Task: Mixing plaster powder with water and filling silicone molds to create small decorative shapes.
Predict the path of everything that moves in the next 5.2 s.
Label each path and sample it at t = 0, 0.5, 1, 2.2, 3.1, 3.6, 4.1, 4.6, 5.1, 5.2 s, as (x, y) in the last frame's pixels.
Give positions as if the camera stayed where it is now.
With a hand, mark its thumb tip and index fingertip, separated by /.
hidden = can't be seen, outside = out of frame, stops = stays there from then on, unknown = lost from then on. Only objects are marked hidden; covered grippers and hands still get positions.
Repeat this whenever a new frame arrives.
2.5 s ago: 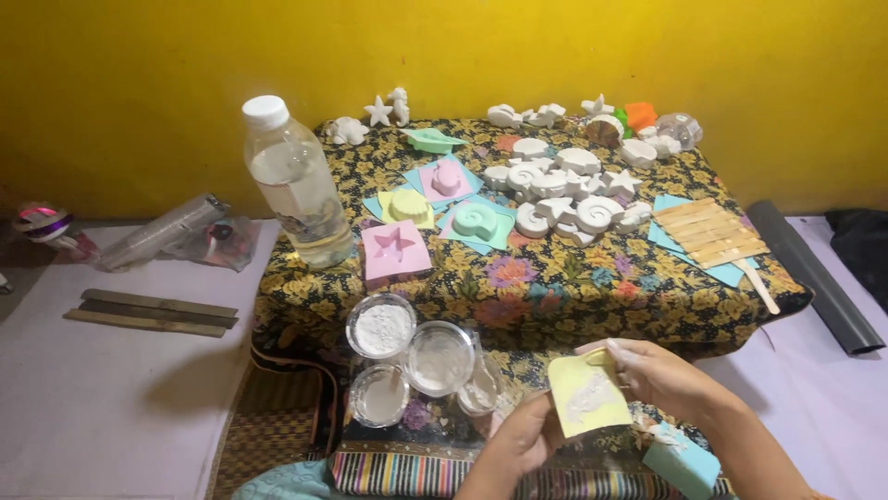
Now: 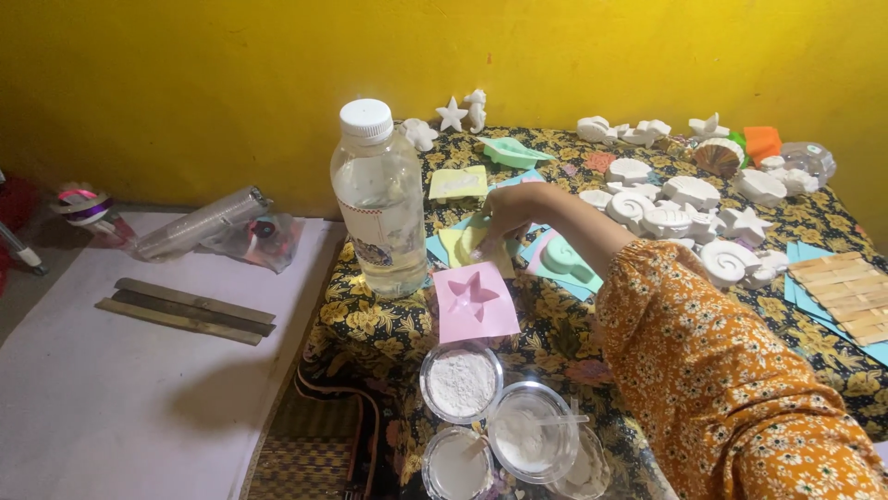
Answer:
yellow silicone scallop shell mold: (472, 247) (473, 249) (534, 213) hidden (762, 492) (764, 484) outside outside stops
light blue paper square: (440, 246) (441, 244) (539, 174) (694, 418) (644, 428) (645, 480) (619, 459) stops
white plaster scallop shell: hidden hidden hidden hidden (727, 478) (729, 474) outside (688, 490) (694, 488) (694, 486)
right hand: (477, 257)/(486, 226) (473, 261)/(488, 225) (533, 231)/(537, 181) (742, 491)/(692, 453) (783, 465)/(717, 440) (743, 481)/(708, 455) (718, 484)/(685, 482) (713, 470)/(696, 463) (713, 462)/(696, 454) (717, 460)/(695, 452)

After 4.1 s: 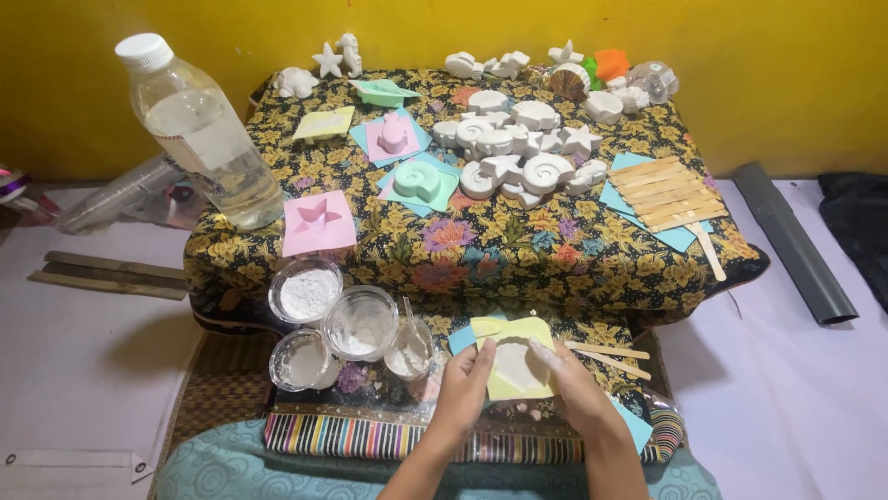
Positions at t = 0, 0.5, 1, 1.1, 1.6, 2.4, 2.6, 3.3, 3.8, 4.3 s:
yellow silicone scallop shell mold: (515, 358) (508, 349) (514, 351) (515, 350) (521, 349) (522, 346) (522, 345) (519, 344) (485, 317) (484, 319)
white plaster scallop shell: (518, 362) (510, 352) (516, 351) (518, 350) (524, 347) (523, 345) (523, 345) (520, 343) (507, 321) (507, 324)
left hand: (490, 345)/(503, 364) (478, 336)/(495, 337) (477, 336)/(496, 335) (480, 336)/(496, 337) (487, 336)/(505, 335) (485, 338)/(500, 334) (486, 337)/(501, 334) (483, 340)/(497, 335) (479, 333)/(499, 332) (480, 338)/(495, 341)
right hand: (536, 346)/(520, 351) (537, 337)/(526, 334) (541, 332)/(532, 330) (544, 331)/(532, 329) (548, 328)/(532, 323) (545, 324)/(528, 321) (544, 323)/(528, 321) (541, 323)/(525, 323) (500, 347)/(523, 311) (494, 345)/(513, 304)

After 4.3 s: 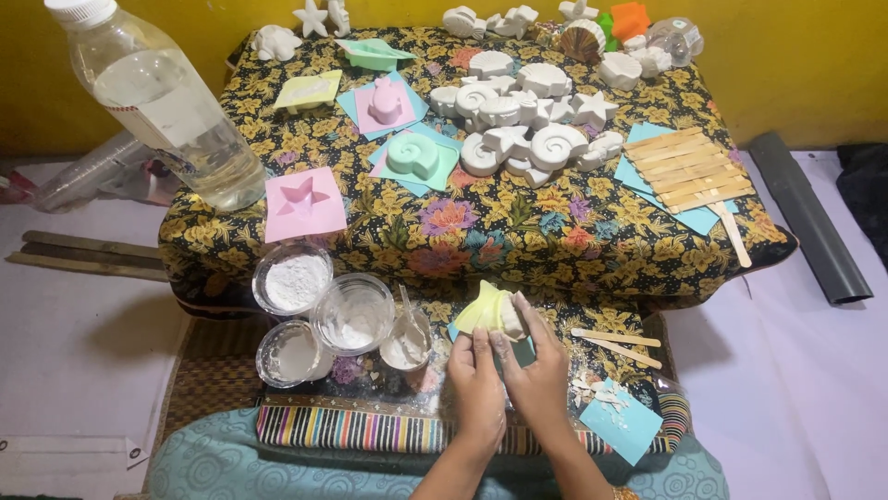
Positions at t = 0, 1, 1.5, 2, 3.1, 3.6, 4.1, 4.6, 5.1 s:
yellow silicone scallop shell mold: (486, 311) (486, 324) (487, 330) (486, 338) (483, 342) (490, 345) (487, 344) (487, 340) (495, 337)
white plaster scallop shell: (511, 317) (524, 311) (529, 315) (534, 322) (543, 323) (581, 269) (579, 201) (574, 186) (574, 189)
left hand: (481, 332)/(498, 334) (484, 333)/(466, 319) (490, 338)/(460, 326) (485, 336)/(469, 315) (481, 362)/(476, 324) (484, 363)/(487, 334) (476, 361)/(482, 334) (476, 359)/(483, 333) (492, 352)/(494, 335)
right hand: (496, 340)/(518, 295) (520, 328)/(516, 310) (531, 326)/(526, 310) (543, 322)/(529, 308) (546, 334)/(551, 310) (581, 303)/(590, 234) (566, 230)/(585, 180) (567, 211)/(588, 171) (527, 345)/(518, 332)

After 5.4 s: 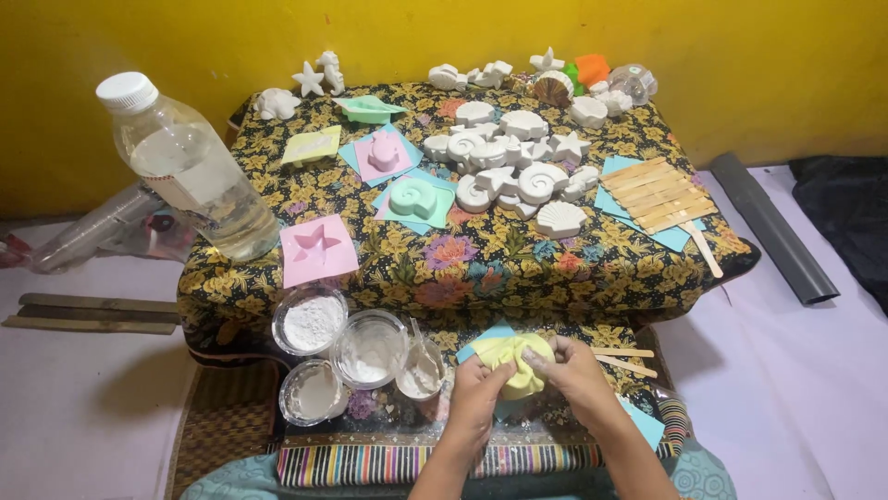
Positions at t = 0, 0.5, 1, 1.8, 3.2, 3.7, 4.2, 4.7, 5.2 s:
yellow silicone scallop shell mold: (515, 361) (527, 352) (515, 366) (395, 205) (307, 187) stops
light blue paper square: (483, 342) (483, 342) (483, 342) (483, 342) (502, 366) (535, 358) (626, 361) (617, 311) (625, 277)
popsicle stick hand fan: (658, 194) (658, 194) (658, 194) (658, 194) (658, 194) (658, 194) (658, 194) (658, 194) (646, 180)
left hand: (511, 367)/(509, 356) (514, 371)/(511, 358) (509, 375)/(503, 355) (476, 413)/(481, 406) (505, 437)/(487, 402) (537, 422)/(520, 376) (619, 415)/(617, 379) (588, 337)/(594, 342) (592, 311)/(600, 306)
right hand: (530, 359)/(533, 362) (545, 348)/(556, 349) (544, 372)/(545, 367) (424, 197)/(425, 189) (523, 376)/(553, 352) (565, 367)/(568, 365) (662, 403)/(665, 396) (704, 291)/(688, 292) (680, 215)/(690, 212)

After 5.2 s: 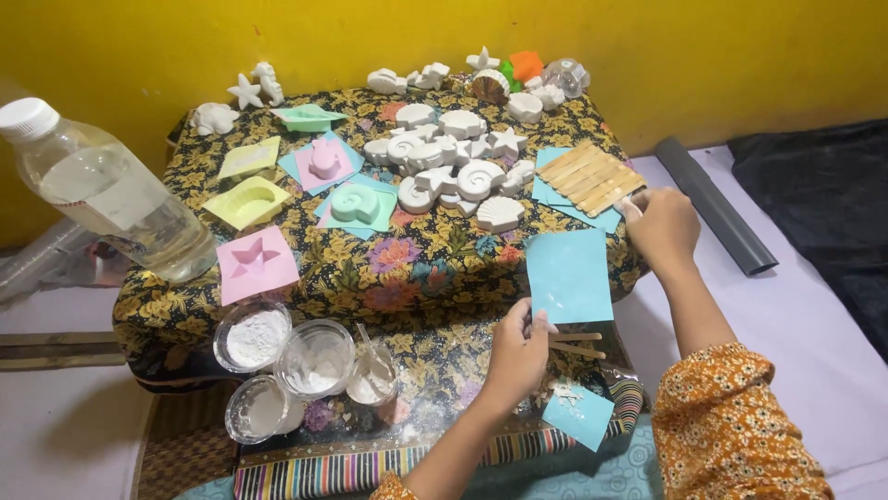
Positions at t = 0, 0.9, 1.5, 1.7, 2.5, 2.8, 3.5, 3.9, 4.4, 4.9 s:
light blue paper square: (569, 276) (587, 176) (575, 219) stops
popsicle stick hand fan: (591, 178) (610, 139) (584, 179) stops
large clear plastic cup of plaster powder: (315, 360) (315, 360) (315, 360) (315, 360) (311, 359) (319, 361) (309, 342) (351, 359) (361, 405) (365, 397)
clear plastic spoon: hidden hidden hidden hidden hidden hidden (325, 350) (365, 359) (355, 401) (374, 395)
small plaster-coated mixing cup with stirrer: (370, 376) (370, 376) (370, 376) (370, 376) (351, 401) (362, 399) (388, 387) (391, 377) stops
left hand: (538, 313)/(548, 306) (571, 194)/(548, 173) (545, 420)/(546, 376) (418, 472)/(407, 447) (359, 429)/(305, 400) (377, 408)/(316, 388) (407, 413)/(369, 369) (382, 386)/(313, 365) (390, 381)/(325, 358) (366, 372)/(327, 365)
right hand: (625, 210)/(634, 207) (648, 173)/(654, 176) (597, 220)/(611, 205) (451, 322)/(449, 304) (344, 390)/(338, 382) (361, 384)/(350, 373) (348, 352)/(334, 344) (399, 353)/(381, 355) (385, 427)/(362, 412) (412, 420)/(394, 403)

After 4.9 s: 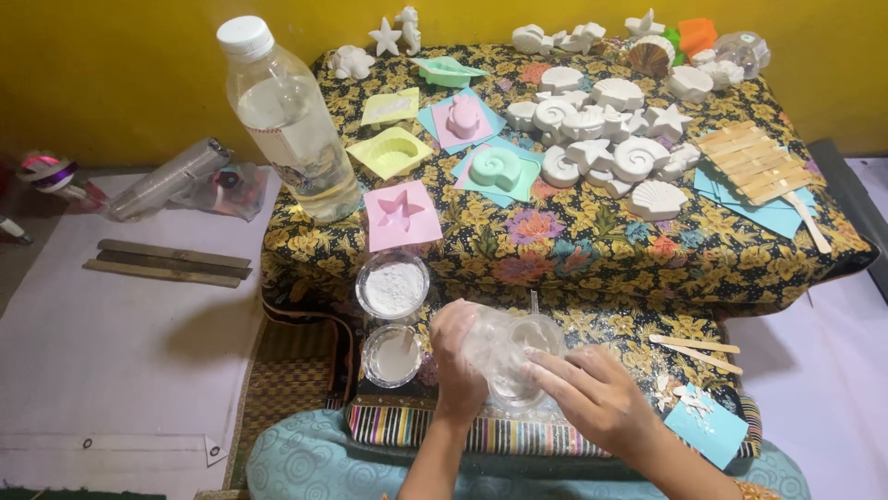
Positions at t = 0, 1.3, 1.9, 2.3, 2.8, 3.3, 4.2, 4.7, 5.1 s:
large clear plastic cup of plaster powder: (505, 356) (494, 312) (472, 310) (473, 317) (492, 373) (514, 361) (505, 317) (473, 308) (473, 304)
clear plastic spoon: (511, 356) (537, 312) (576, 340) (566, 354) (500, 376) (524, 361) (546, 320) (585, 330) (568, 353)
left hand: (496, 331)/(472, 317) (511, 332)/(455, 297) (494, 338)/(437, 304) (502, 340)/(438, 304) (510, 340)/(472, 324) (512, 334)/(485, 319) (511, 329)/(468, 296) (498, 344)/(434, 303) (497, 334)/(441, 302)
right hand: (547, 387)/(535, 367) (593, 317)/(578, 310) (631, 352)/(615, 345) (619, 387)/(616, 384) (521, 414)/(502, 396) (549, 389)/(537, 375) (600, 324)/(584, 317) (658, 335)/(639, 329) (607, 377)/(595, 363)

